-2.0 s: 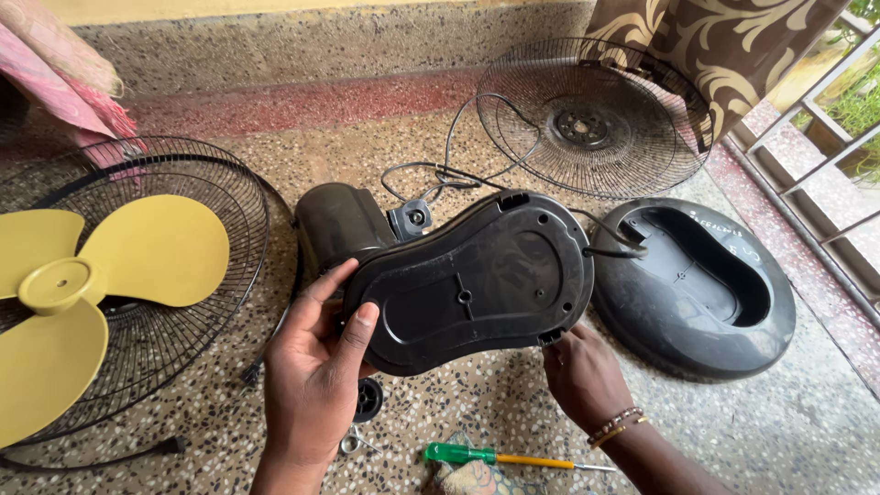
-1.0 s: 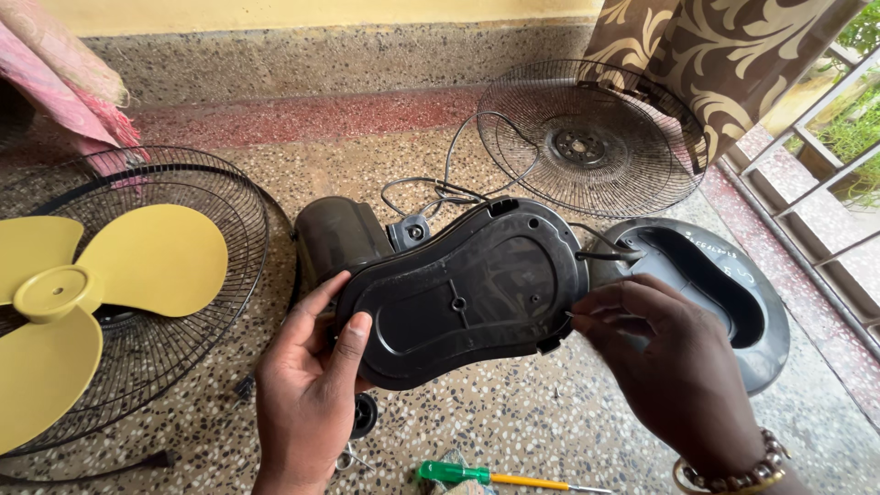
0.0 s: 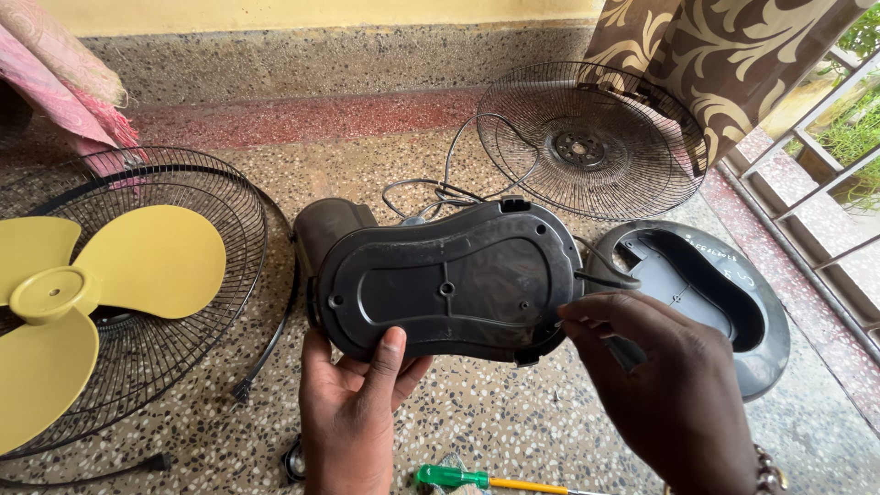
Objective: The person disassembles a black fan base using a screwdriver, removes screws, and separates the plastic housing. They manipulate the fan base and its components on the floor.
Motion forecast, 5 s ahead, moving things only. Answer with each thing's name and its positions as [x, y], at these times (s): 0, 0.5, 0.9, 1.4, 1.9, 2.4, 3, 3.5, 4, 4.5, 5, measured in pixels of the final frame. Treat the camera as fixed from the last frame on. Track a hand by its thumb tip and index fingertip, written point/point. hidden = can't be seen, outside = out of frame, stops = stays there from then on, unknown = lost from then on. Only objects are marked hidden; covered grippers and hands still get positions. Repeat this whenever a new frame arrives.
black fan body with motor and bottom plate: [445, 287] [438, 287] [429, 304] [419, 290] [422, 290] [430, 297] [420, 295] [410, 291] [412, 285] [415, 283] [408, 279]
screwdriver with green handle and yellow shaft: [498, 481] [498, 481] [498, 481] [498, 481] [498, 481] [498, 481] [498, 481] [498, 481] [498, 481] [490, 463] [738, 269]
small silver screw: [558, 323] [538, 326] [533, 342] [548, 334] [531, 337] [528, 340] [525, 344] [521, 335] stops
left hand: [392, 325]/[359, 298] [423, 354]/[396, 318] [450, 360]/[444, 347] [441, 341]/[423, 326] [443, 340]/[423, 328] [452, 344]/[435, 340] [441, 344]/[426, 336] [432, 340]/[415, 328] [433, 336]/[425, 325] [435, 340]/[430, 336] [432, 343]/[424, 328]
right hand: [567, 332]/[571, 312] [550, 335]/[554, 317] [545, 354]/[546, 337] [560, 346]/[566, 323] [541, 355]/[547, 335] [537, 358]/[539, 337] [539, 365]/[541, 344] [536, 370]/[536, 345] [532, 494]/[532, 466] [510, 460]/[509, 456] [711, 310]/[683, 319]

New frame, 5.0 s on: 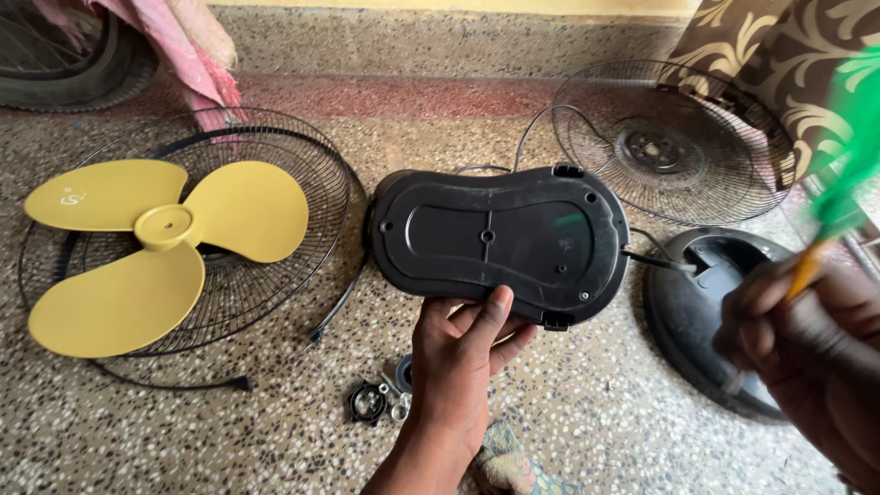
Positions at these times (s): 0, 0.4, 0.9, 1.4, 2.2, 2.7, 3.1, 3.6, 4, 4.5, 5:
black fan body with motor and bottom plate: [488, 237] [493, 234] [513, 239] [509, 238] [514, 241] [509, 238] [510, 240] [514, 241] [502, 237] [508, 240] [516, 241]
screwdriver with green handle and yellow shaft: [814, 254] [787, 287] [716, 296] [718, 293] [721, 303] [722, 316] [731, 287] [731, 305] [718, 335] [737, 288] [751, 283]
small silver screw: [583, 296] [584, 303] [593, 316] [591, 312] [595, 314] [594, 309] [596, 314] [597, 316] [587, 307] [591, 311] [593, 319]
left hand: [504, 292]/[494, 284] [504, 291]/[493, 285] [518, 293]/[502, 287] stops
right hand: [778, 303]/[747, 311] [759, 286]/[749, 261] [691, 303]/[685, 286] [676, 307]/[670, 295] [664, 319]/[669, 309] [647, 316]/[653, 309] [685, 299]/[679, 287] [672, 316]/[672, 306] [653, 325]/[658, 310] [669, 307]/[669, 298] [656, 309]/[658, 309]

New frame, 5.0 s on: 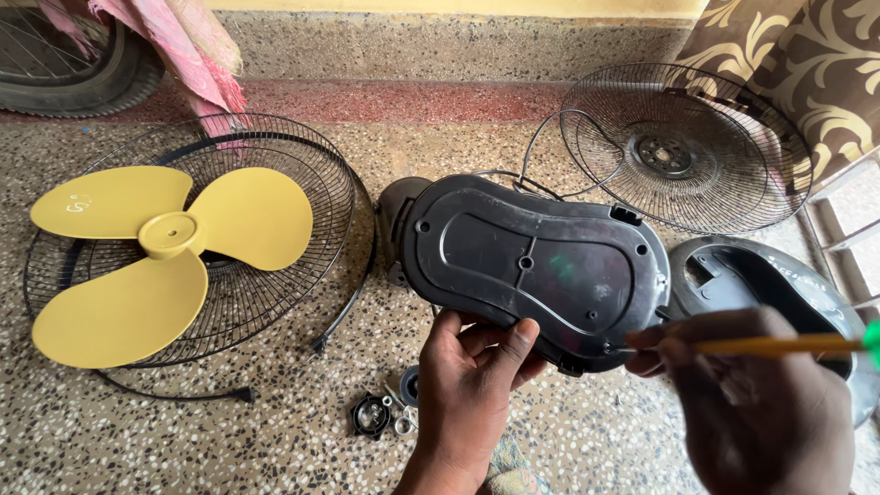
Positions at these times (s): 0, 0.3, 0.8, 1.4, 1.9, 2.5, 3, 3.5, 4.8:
screwdriver with green handle and yellow shaft: [797, 344] [769, 408] [782, 399] [815, 371] [822, 383] [859, 363] [842, 227] [847, 344] [822, 372]
right hand: [676, 340]/[678, 339] [658, 357]/[656, 357] [653, 356]/[660, 351] [655, 359]/[685, 346] [678, 358]/[674, 342] [731, 340]/[708, 344] [838, 297]/[795, 312] [760, 348]/[766, 319] [717, 361]/[739, 329]

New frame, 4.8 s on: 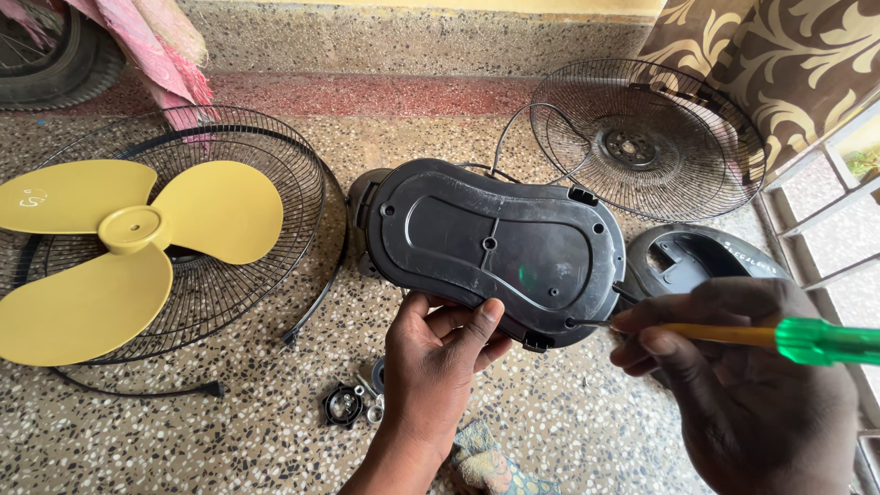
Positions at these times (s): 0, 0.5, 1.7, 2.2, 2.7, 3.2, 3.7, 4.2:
black fan body with motor and bottom plate: [488, 243] [499, 246] [498, 250] [503, 253] [502, 250] [487, 239] [409, 215] [426, 230]
screwdriver with green handle and yellow shaft: [756, 337] [732, 325] [711, 323] [724, 333] [715, 323] [695, 311] [522, 326] [502, 401]
left hand: [497, 304]/[475, 298] [504, 307]/[484, 299] [504, 308]/[483, 300] [508, 312]/[488, 305] [508, 310]/[484, 300] [492, 296]/[474, 292] [377, 264]/[384, 257] [384, 275]/[388, 258]
right hand: [664, 331]/[685, 301] [639, 338]/[640, 309] [617, 332]/[626, 309] [633, 331]/[631, 311] [642, 336]/[637, 311] [665, 315]/[637, 295] [452, 341]/[443, 323] [430, 373]/[437, 355]

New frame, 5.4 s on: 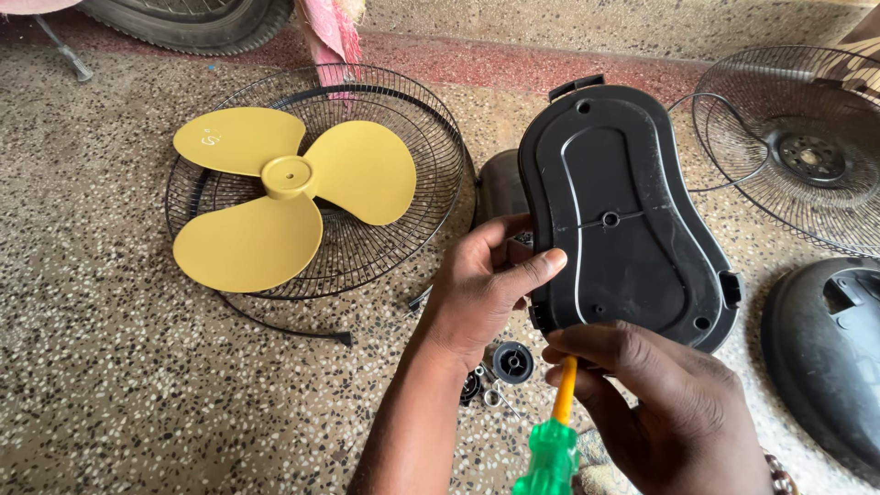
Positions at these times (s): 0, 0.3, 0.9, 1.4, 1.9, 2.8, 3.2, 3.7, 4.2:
black fan body with motor and bottom plate: [610, 220] [613, 220] [608, 217] [599, 215] [566, 189] [562, 183] stops
screwdriver with green handle and yellow shaft: [557, 429] [565, 439] [586, 411] [575, 408] [496, 359] [519, 345] [532, 345] [533, 349] [529, 357]
left hand: [555, 259]/[556, 232] [559, 258]/[560, 229] [556, 254]/[554, 226] [550, 248]/[551, 224] [519, 223]/[516, 206] [514, 216]/[513, 204] [513, 214]/[514, 204] [512, 215]/[516, 203] [509, 220]/[512, 205]
right hand: [565, 383]/[557, 349] [580, 386]/[546, 363] [565, 381]/[555, 351] [562, 370]/[549, 348] [517, 330]/[509, 296] [516, 333]/[516, 304] [527, 348]/[520, 316] [522, 350]/[520, 323] [516, 354]/[523, 320]

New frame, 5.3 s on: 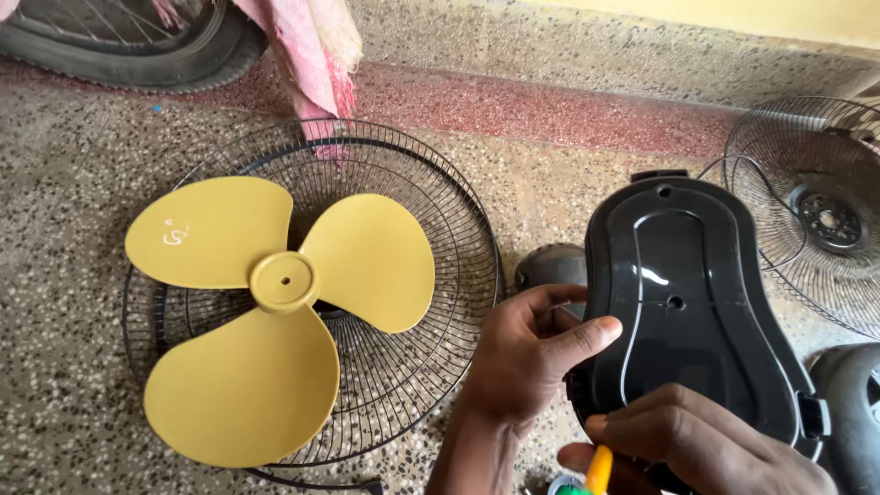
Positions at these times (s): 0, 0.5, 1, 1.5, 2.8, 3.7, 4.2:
black fan body with motor and bottom plate: [675, 304] [700, 250] [706, 226] [743, 236] [781, 190] [800, 187] [809, 187]
screwdriver with green handle and yellow shaft: [595, 476] [752, 258] outside outside outside outside outside
left hand: [606, 328]/[597, 305] [668, 259]/[632, 259] [676, 237]/[626, 239] [721, 253]/[649, 247] [761, 200]/[738, 231] [796, 189]/[747, 224] [803, 189]/[752, 220]
right hand: [600, 468]/[599, 432] [675, 335]/[695, 320] [757, 303]/[758, 282] [782, 319]/[790, 304] [798, 302]/[788, 299] outside outside

